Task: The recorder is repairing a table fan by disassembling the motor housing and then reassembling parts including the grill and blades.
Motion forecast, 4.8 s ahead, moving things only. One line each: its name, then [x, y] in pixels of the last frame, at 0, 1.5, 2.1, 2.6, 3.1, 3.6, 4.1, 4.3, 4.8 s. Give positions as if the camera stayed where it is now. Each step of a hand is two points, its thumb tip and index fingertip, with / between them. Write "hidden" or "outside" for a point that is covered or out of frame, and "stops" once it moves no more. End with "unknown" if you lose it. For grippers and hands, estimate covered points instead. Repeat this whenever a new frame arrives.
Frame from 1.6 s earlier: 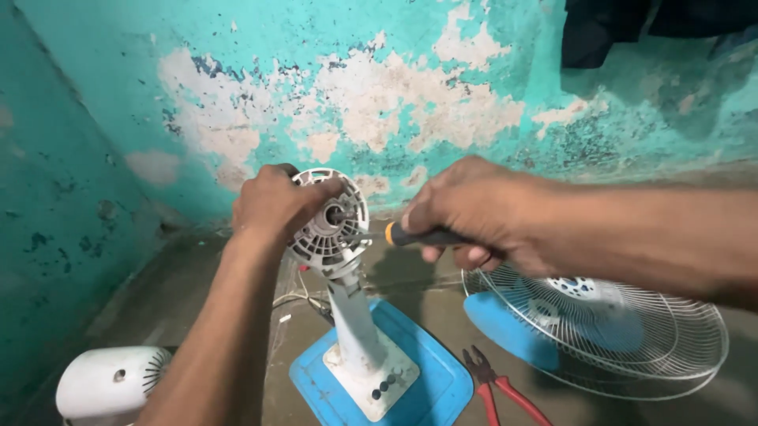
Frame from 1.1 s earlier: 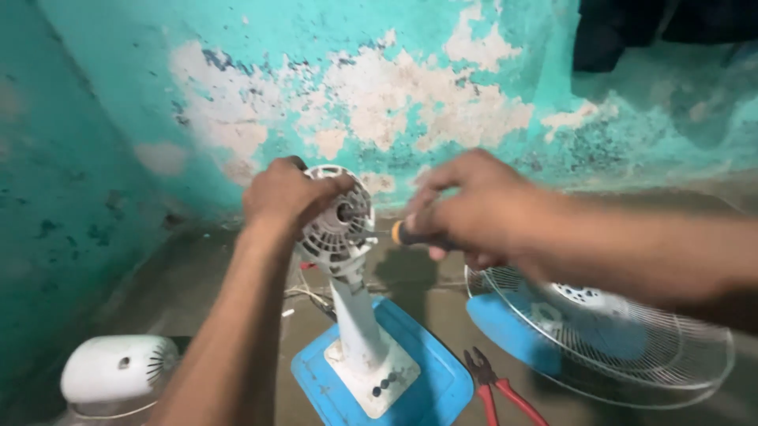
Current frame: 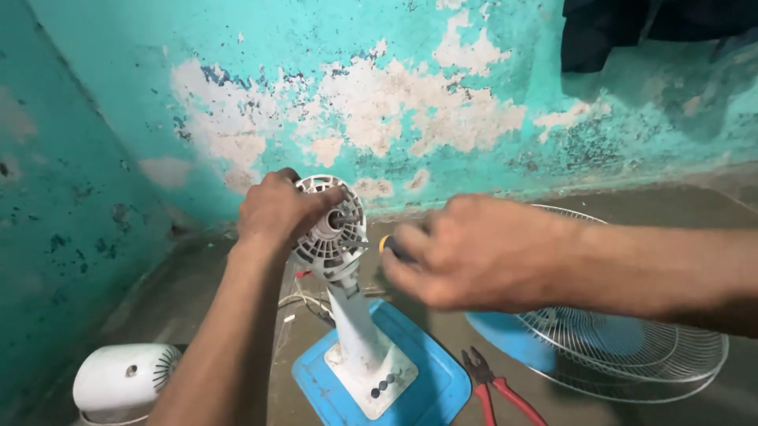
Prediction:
black and orange screwdriver: [396, 246] [395, 235] [391, 235] [401, 229] [397, 224] [396, 229] [395, 235] [391, 240] [403, 243]
right hand: [425, 266]/[402, 247] [423, 253]/[394, 225] [437, 251]/[410, 230] [420, 242]/[415, 229] [409, 230]/[405, 216] [410, 240]/[414, 230] [415, 247]/[397, 225] [411, 253]/[399, 234] [440, 263]/[388, 240]

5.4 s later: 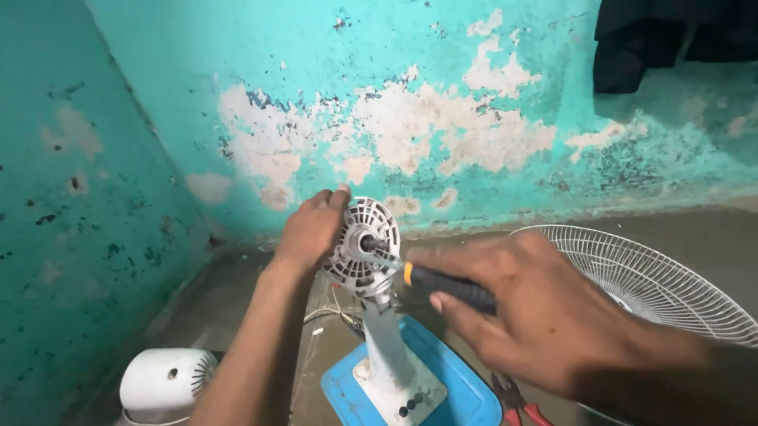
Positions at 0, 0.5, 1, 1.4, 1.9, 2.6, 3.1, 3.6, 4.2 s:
black and orange screwdriver: [426, 278] [417, 243] [406, 233] [402, 213] [388, 218] [402, 210] [375, 215] [393, 214] [402, 206]
left hand: [340, 201]/[338, 198] [342, 196]/[346, 205] [340, 200]/[346, 204] [342, 193]/[352, 203] [346, 187]/[346, 192] [339, 186]/[346, 188] [339, 187]/[347, 194] [340, 187]/[346, 195] [347, 186]/[349, 198]
right hand: [443, 304]/[412, 258] [440, 266]/[417, 226] [446, 249]/[410, 224] [419, 217]/[403, 207] [457, 238]/[405, 210] [423, 225]/[405, 205] [424, 218]/[392, 197] [429, 232]/[403, 206] [402, 211]/[420, 201]

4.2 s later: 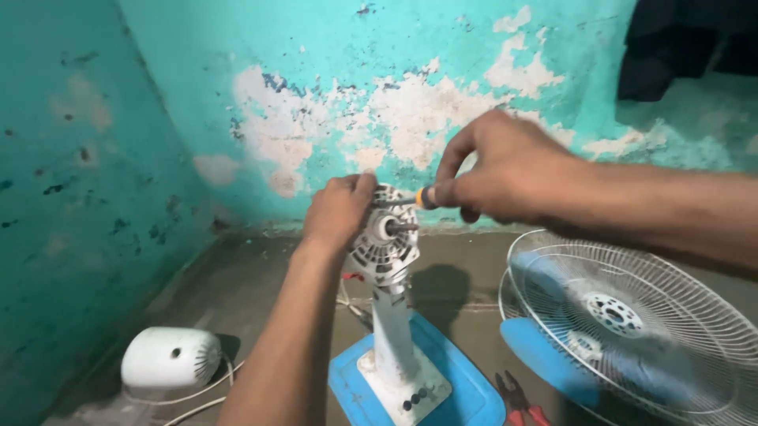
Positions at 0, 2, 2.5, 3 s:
black and orange screwdriver: [429, 198] hidden hidden [444, 396]
white table fan body with motor: [391, 296] [398, 298] [404, 295] [406, 301]
left hand: [367, 174]/[366, 186] [408, 208]/[382, 194] [429, 224]/[403, 191] [397, 191]/[385, 165]

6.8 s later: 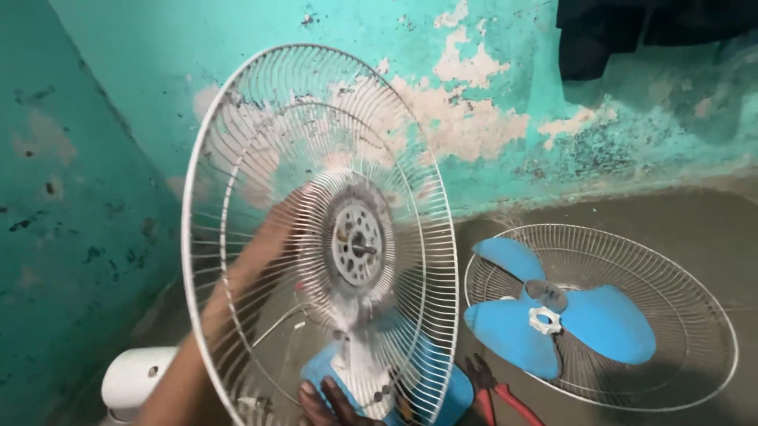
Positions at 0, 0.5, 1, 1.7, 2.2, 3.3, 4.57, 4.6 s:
white wire rear grill with perforated hub: hidden hidden [367, 238] [350, 254] [355, 249] [349, 258] stops
left hand: [296, 188]/[297, 202] [191, 105]/[244, 159] [260, 99]/[275, 103] [221, 97]/[243, 97] [226, 94]/[247, 90] [167, 184]/[193, 199] [242, 110]/[233, 118] [246, 107]/[232, 110]

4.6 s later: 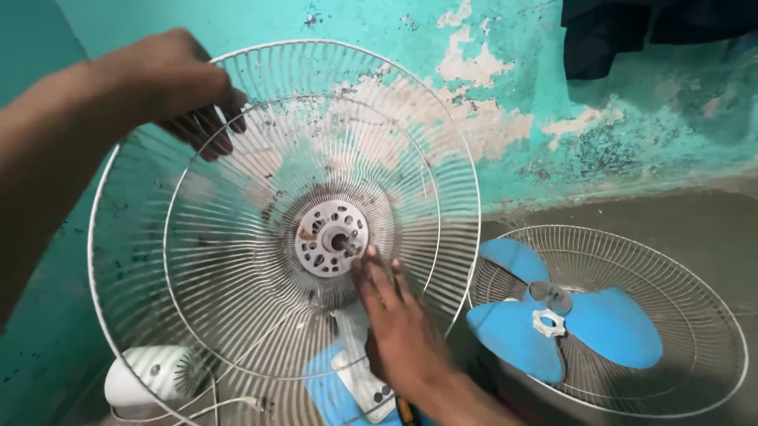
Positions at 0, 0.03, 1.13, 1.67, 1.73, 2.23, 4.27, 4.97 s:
white plastic locking nut: [548, 323] [548, 323] [548, 323] [548, 323] [548, 323] [548, 323] [331, 254] [336, 250]
left hand: [233, 98]/[226, 107] [238, 96]/[225, 99] [315, 67]/[294, 53] [335, 84]/[318, 47] [332, 84]/[314, 47] [305, 84]/[287, 62] [313, 71]/[289, 78] [307, 82]/[293, 66]
right hand: [387, 327]/[360, 263] [387, 330]/[359, 266] [360, 337]/[349, 279] [350, 344]/[339, 296] [351, 347]/[339, 296] [376, 355]/[349, 298] [327, 276]/[349, 229] [329, 274]/[341, 231]

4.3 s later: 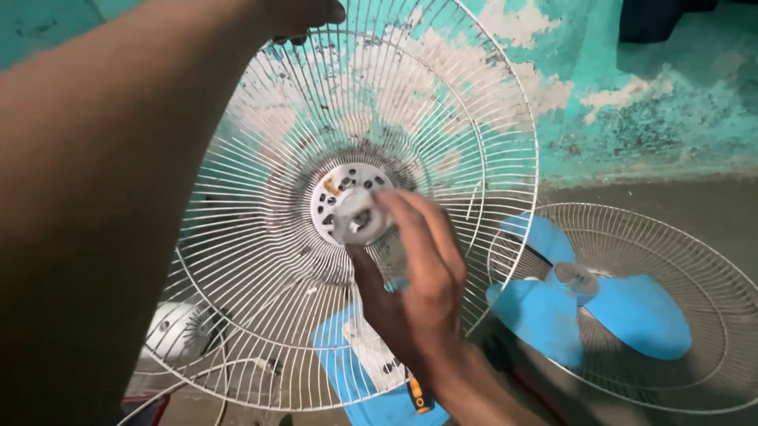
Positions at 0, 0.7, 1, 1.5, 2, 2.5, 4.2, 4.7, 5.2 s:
white plastic locking nut: [359, 219] [358, 216] [354, 215] [358, 219] [362, 217] [361, 218] [362, 223] [374, 238] [362, 249]
left hand: [338, 11]/[310, 20] [333, 20]/[318, 0] [333, 25]/[316, 8] [329, 24]/outside [336, 27]/outside [336, 28]/outside [342, 27]/outside [348, 19]/outside [349, 17]/outside
right hand: [350, 245]/[380, 191] [350, 243]/[366, 195] [333, 237]/[377, 225] [339, 242]/[380, 255] [335, 245]/[380, 209] [325, 229]/[377, 232] [367, 278]/[394, 271] [338, 251]/[371, 198] [335, 275]/[365, 218]

